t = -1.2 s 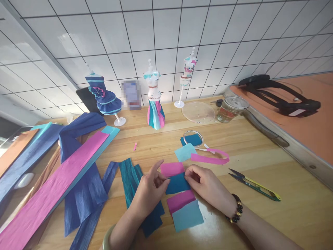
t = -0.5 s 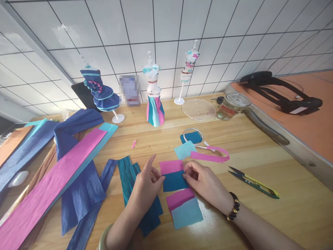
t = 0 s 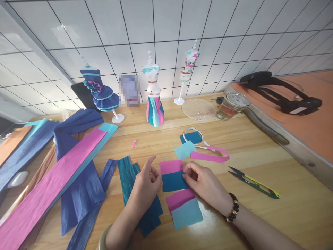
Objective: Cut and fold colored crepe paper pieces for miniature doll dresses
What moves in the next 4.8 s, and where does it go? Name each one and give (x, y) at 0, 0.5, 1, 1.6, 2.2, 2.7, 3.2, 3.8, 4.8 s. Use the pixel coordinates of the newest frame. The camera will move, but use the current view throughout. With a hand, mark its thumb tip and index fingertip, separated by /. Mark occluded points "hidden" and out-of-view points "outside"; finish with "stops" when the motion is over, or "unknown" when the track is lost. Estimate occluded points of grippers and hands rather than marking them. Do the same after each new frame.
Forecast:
dark teal crepe paper rectangle: (175, 181) (175, 181) (177, 188) (160, 169) (145, 177) (147, 190) (147, 190) (147, 190) hidden
dark teal crepe paper rectangle: (156, 207) (156, 207) (156, 207) (156, 207) (156, 207) (156, 207) (156, 207) (144, 214) (170, 180)
left hand: (159, 175)/(156, 156) (159, 174)/(156, 156) (174, 190)/(175, 169) (159, 167)/(158, 171) (150, 171)/(147, 160) (145, 181)/(148, 172) (143, 176)/(145, 171) (140, 170)/(143, 166) (166, 180)/(167, 166)
right hand: (185, 175)/(186, 177) (185, 174)/(187, 178) (182, 182)/(185, 184) (182, 176)/(180, 171) (183, 170)/(181, 168) (202, 140)/(199, 140) (172, 157)/(168, 157) (156, 215)/(160, 215) (182, 176)/(175, 165)

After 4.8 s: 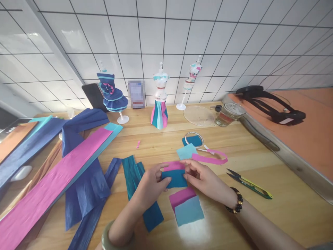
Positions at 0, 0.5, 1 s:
left hand: (171, 178)/(170, 165) (170, 180)/(166, 162) (170, 176)/(161, 161)

